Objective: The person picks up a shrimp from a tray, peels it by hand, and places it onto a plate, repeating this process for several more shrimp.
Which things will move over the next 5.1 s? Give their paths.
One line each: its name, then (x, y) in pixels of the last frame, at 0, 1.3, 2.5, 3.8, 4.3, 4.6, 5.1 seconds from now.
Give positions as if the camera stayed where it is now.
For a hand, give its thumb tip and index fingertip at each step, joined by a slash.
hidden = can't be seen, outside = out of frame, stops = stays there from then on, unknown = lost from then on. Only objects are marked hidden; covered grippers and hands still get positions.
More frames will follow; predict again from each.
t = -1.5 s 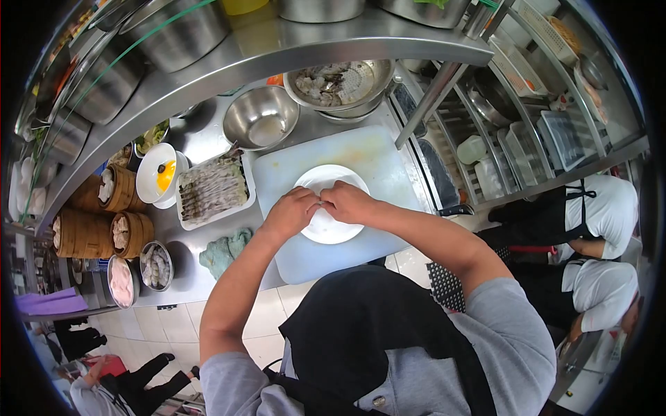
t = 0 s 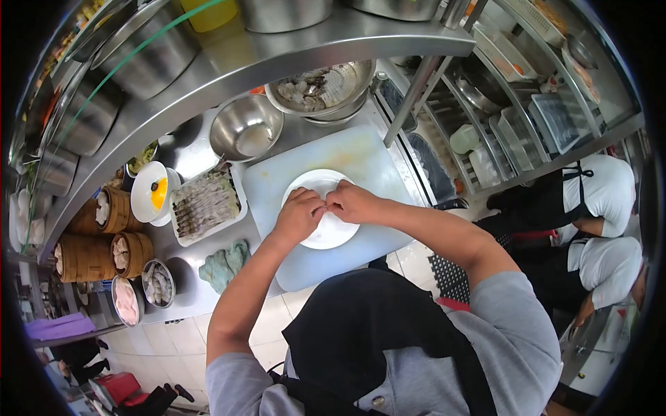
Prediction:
raw shrimp: (326, 205) (314, 208) (313, 207) (190, 190) (188, 188) (189, 186) hidden
left hand: (323, 213)/(322, 208) (313, 214)/(313, 207) (305, 219)/(304, 208) (174, 207)/(174, 199) (180, 200)/(176, 193) (179, 203)/(173, 190) (307, 94)/(305, 84)
right hand: (331, 211)/(330, 208) (321, 211)/(320, 209) (326, 214)/(325, 208) (212, 186)/(220, 185) (203, 186)/(206, 179) (206, 185)/(209, 179) (360, 223)/(359, 215)

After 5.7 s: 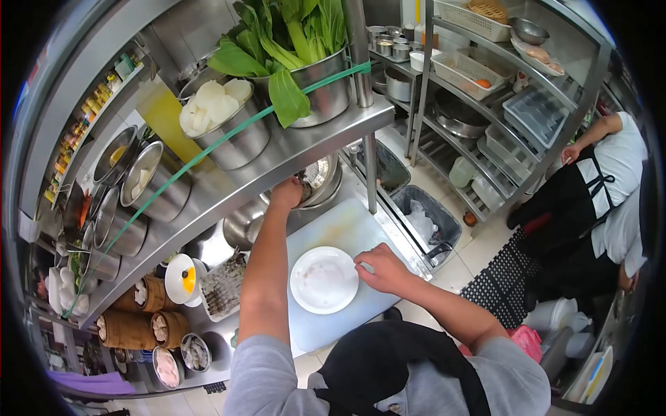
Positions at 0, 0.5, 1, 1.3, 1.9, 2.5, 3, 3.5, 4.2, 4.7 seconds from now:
raw shrimp: hidden hidden hidden hidden (314, 253) (326, 285) (326, 285) (328, 283) (332, 279) (318, 285)
large steel bowl of shrimp: (316, 176) (312, 182) (304, 192) (306, 181) (294, 180) stops
left hand: (299, 187)/(296, 182) (306, 202)/(298, 205) (326, 223)/(323, 214) (316, 206)/(314, 186) (309, 258)/(309, 245) (323, 293)/(321, 283) (325, 290)/(324, 285) (327, 288)/(326, 285) (330, 286)/(329, 283) (317, 293)/(314, 283)
right hand: (359, 269)/(358, 264) (379, 276)/(377, 270) (328, 237)/(327, 227) (304, 216)/(301, 210) (321, 266)/(316, 255) (334, 286)/(333, 282) (332, 286)/(334, 286) (334, 283)/(334, 284) (338, 282)/(338, 280) (327, 289)/(324, 282)

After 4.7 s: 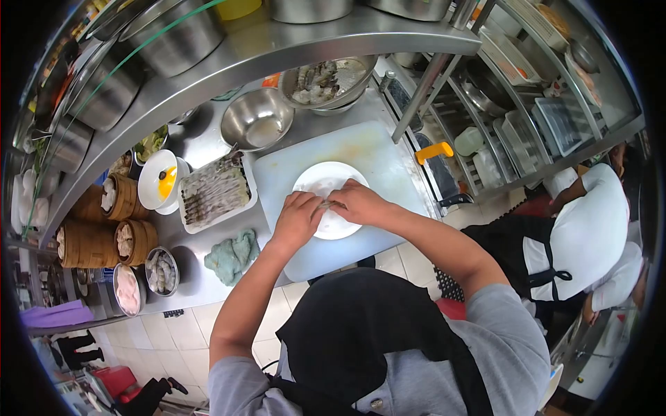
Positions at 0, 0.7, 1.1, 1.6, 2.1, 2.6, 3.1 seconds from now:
raw shrimp: (325, 204) (320, 206) (319, 205) (313, 204) (328, 203) (336, 204) (343, 203)
left hand: (322, 213)/(321, 200) (314, 212)/(316, 202) (314, 212)/(315, 208) (311, 211)/(310, 208) (322, 209)/(323, 203) (331, 208)/(332, 204) (340, 208)/(339, 202)
right hand: (334, 211)/(330, 203) (326, 210)/(328, 206) (323, 210)/(325, 207) (318, 211)/(321, 208) (332, 207)/(335, 205) (341, 209)/(342, 205) (346, 207)/(347, 206)

